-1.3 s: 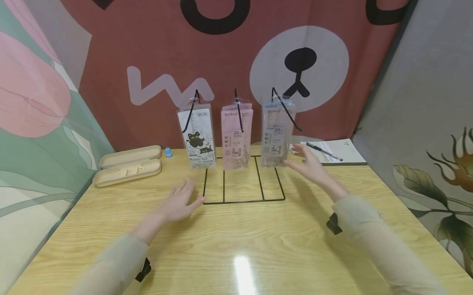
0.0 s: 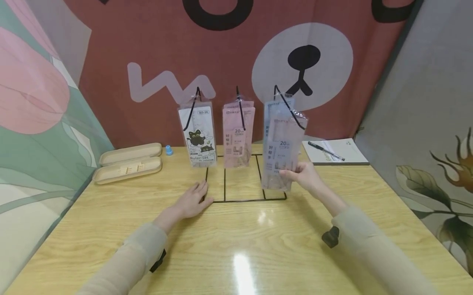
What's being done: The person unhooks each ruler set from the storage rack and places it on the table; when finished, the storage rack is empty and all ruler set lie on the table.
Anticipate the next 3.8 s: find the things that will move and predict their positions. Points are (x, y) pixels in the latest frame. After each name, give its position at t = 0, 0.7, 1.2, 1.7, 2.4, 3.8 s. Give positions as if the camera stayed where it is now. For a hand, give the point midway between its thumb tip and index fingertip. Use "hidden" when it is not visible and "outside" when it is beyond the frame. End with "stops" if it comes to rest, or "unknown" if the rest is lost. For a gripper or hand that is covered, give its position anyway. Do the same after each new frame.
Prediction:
grayish purple ruler set: (284, 153) (316, 180) (321, 183) (312, 185) (310, 189) (310, 189)
blue ruler set: (270, 123) (270, 123) (270, 123) (270, 123) (270, 123) (283, 137)
right hand: (283, 171) (312, 203) (326, 194) (318, 194) (309, 167) (283, 150)

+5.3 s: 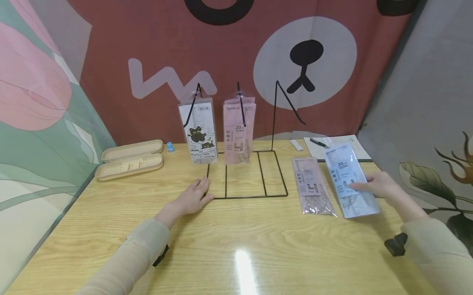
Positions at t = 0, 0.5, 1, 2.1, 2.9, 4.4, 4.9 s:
blue ruler set: (350, 180) (342, 184) stops
pink ruler set: (239, 134) (239, 134) (239, 134) (239, 135) (242, 162) (371, 166) (370, 175)
right hand: (357, 184) (354, 188) (305, 158) (241, 152) (247, 183) (383, 172) unknown

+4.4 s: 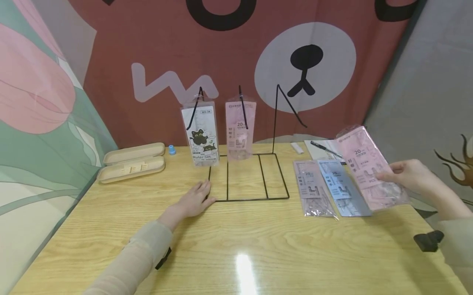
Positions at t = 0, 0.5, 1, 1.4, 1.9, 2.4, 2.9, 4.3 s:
pink ruler set: (372, 168) (371, 177) (370, 186) stops

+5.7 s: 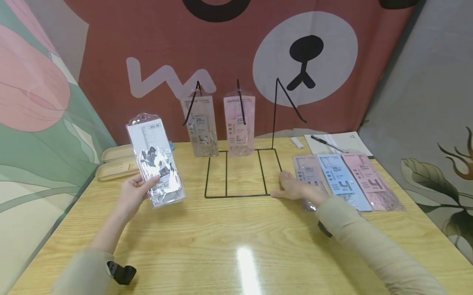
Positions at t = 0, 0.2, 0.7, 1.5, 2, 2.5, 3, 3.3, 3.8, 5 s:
white ruler set with black cat print: (156, 161) (168, 179) (180, 190) stops
gray ruler set: (201, 126) (201, 126) (201, 126) (201, 126) (200, 127) (197, 132) (189, 153) (186, 165) (147, 168) (153, 192)
left hand: (163, 177) (168, 190) (180, 197) (188, 146) (198, 138) (197, 146) (189, 170) (184, 184) (149, 190) (140, 184)

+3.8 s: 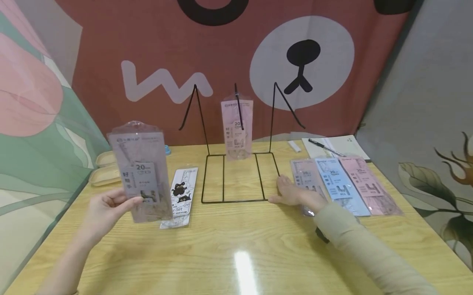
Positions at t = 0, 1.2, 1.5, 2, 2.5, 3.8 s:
gray ruler set: (143, 175) (148, 201) stops
light pink ruler set: (237, 129) (237, 129) (237, 129) (237, 129) (237, 129) (225, 169)
left hand: (144, 196) (135, 189) (158, 162) (205, 147) (232, 144) (223, 186)

